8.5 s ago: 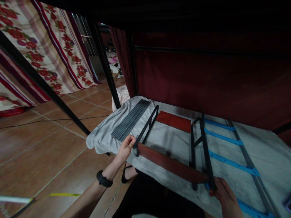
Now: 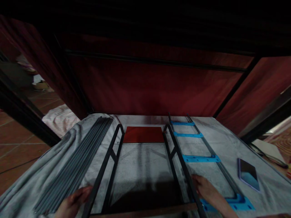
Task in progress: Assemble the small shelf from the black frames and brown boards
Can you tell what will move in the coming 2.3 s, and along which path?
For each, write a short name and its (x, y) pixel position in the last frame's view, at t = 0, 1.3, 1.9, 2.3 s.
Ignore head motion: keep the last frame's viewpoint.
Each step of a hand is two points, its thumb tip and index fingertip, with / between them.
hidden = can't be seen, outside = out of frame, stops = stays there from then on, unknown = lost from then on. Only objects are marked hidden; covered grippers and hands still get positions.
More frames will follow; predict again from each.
black shelf frames joined by a brown board: (145, 211) (107, 169) (107, 170) (104, 179)
right hand: (190, 182)/(192, 188) (146, 129)/(147, 128) (145, 128)/(146, 125) unknown

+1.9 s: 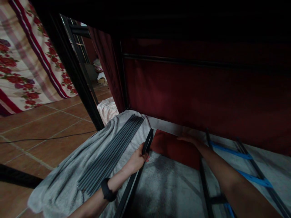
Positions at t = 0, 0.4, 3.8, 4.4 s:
black shelf frames joined by a brown board: (135, 177) (131, 186) (138, 188) (138, 188)
reddish-brown board: (176, 148) hidden (174, 158) (173, 156)
left hand: (149, 154)/(150, 147) (151, 155)/(150, 148) (146, 157)/(149, 153) (147, 155)/(150, 155)

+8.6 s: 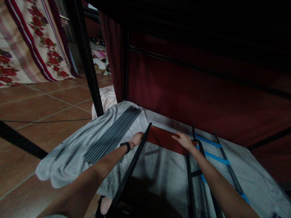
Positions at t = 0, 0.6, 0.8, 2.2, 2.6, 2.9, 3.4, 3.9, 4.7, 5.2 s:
small silver screw: hidden hidden hidden (121, 158) (130, 136) (143, 124) (145, 127) (146, 126) (147, 127) (147, 128)
right hand: (173, 136)/(174, 136) (173, 136)/(174, 135) (173, 137)/(175, 135) (172, 136)/(174, 137) (173, 135)/(174, 136) (174, 136)/(175, 137) (175, 136)/(176, 137) (174, 137)/(176, 139) (174, 138)/(176, 142) (174, 140)/(176, 143)

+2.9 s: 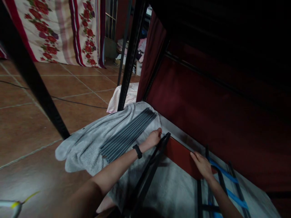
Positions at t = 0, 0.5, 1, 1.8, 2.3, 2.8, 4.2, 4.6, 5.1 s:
reddish-brown board: (183, 157) (183, 157) (184, 157) (187, 161) (186, 161) (186, 161) (189, 165) (194, 169) (201, 173)
small silver screw: (162, 132) (164, 136) (165, 134) (167, 137) (166, 138) (166, 139) (166, 138) hidden hidden
left hand: (159, 136)/(162, 136) (160, 137)/(162, 137) (161, 137)/(164, 137) (166, 137)/(166, 137) (166, 137)/(166, 138) (166, 138)/(166, 138) (168, 139)/(166, 141) (161, 139)/(160, 139) (136, 162)/(136, 162)
right hand: (192, 155)/(191, 155) (192, 155)/(192, 155) (191, 155)/(191, 158) (192, 157)/(192, 161) (192, 159)/(192, 164) (192, 160)/(192, 164) (191, 159)/(191, 162) (193, 162)/(191, 156) (230, 193)/(225, 182)

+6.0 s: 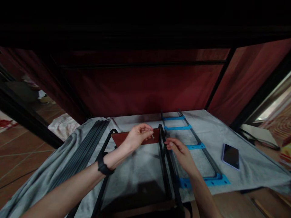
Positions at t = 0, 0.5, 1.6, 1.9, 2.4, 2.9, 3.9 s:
small silver screw: (152, 136) (180, 136) (165, 133) (164, 131) (163, 129) (160, 129) (159, 129)
left hand: (155, 132)/(153, 132) (163, 128)/(163, 119) (157, 132)/(162, 130) (158, 132)/(161, 129) (160, 131)/(160, 126) (157, 131)/(157, 130) (155, 132)/(156, 130)
right hand: (170, 143)/(166, 140) (183, 139)/(181, 141) (166, 134)/(165, 135) (165, 133)/(162, 132) (166, 130)/(161, 129) (162, 129)/(159, 129) (160, 129)/(157, 131)

